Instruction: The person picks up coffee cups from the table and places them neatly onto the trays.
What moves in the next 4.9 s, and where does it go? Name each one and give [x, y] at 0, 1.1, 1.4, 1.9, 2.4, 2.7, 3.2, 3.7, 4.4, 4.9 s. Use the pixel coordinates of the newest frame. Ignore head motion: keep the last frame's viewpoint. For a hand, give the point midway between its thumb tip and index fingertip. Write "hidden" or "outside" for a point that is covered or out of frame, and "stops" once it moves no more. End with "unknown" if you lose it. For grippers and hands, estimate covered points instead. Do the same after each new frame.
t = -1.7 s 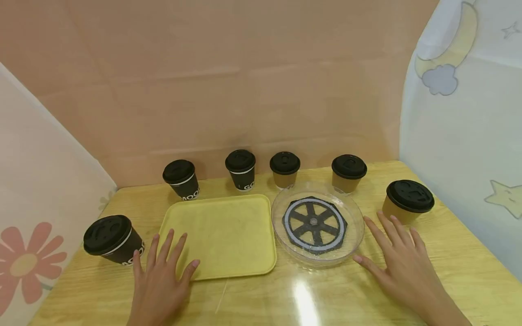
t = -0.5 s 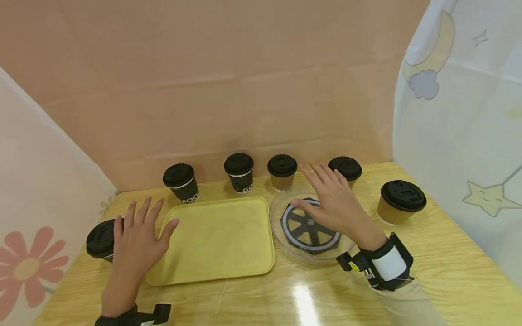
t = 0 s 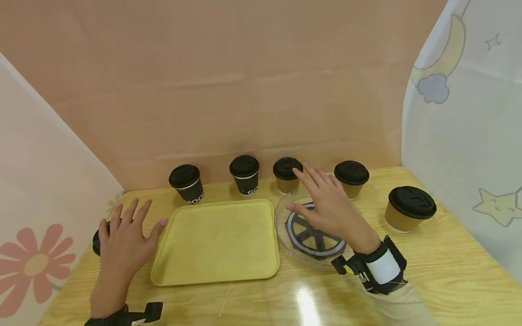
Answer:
black lidded coffee cup with white lettering: [114, 242] [114, 242] [126, 242] stops
left hand: [158, 211] [143, 217] [142, 219] [142, 223] stops
right hand: [295, 189] [277, 205] [267, 217] [254, 235] [246, 250] [245, 261] [246, 272] [254, 285] stops

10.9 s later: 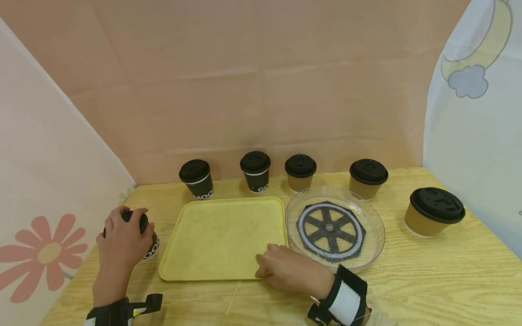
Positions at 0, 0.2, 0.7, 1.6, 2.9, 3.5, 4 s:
black lidded coffee cup with white lettering: [133, 235] [133, 235] [133, 234] [140, 228] [170, 206] [185, 206] [191, 206]
left hand: [148, 220] [148, 220] [148, 220] [151, 214] [185, 197] [197, 201] [202, 199]

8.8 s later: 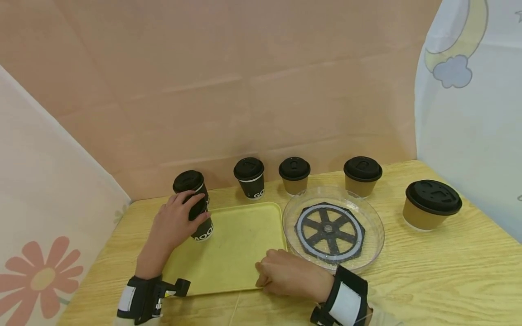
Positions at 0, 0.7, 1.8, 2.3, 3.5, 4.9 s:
black lidded coffee cup with white lettering: [191, 188] [191, 188] [194, 188] [194, 189] [194, 188] [188, 173]
left hand: [208, 207] [206, 201] [199, 174] [199, 179] [200, 180] [193, 162]

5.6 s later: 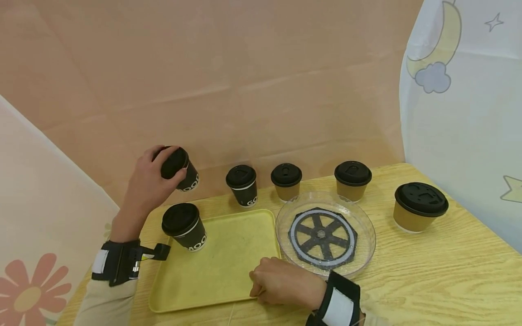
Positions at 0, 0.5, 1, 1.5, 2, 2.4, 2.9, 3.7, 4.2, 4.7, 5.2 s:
black lidded coffee cup with white lettering: [178, 168] [184, 169] [190, 175] [195, 183] [198, 196] [199, 207] [200, 220] [206, 231] [211, 240] [213, 245] [216, 249]
left hand: [182, 159] [189, 163] [196, 167] [202, 176] [206, 191] [207, 201] [210, 215] [217, 225] [222, 233] [224, 240] [227, 247]

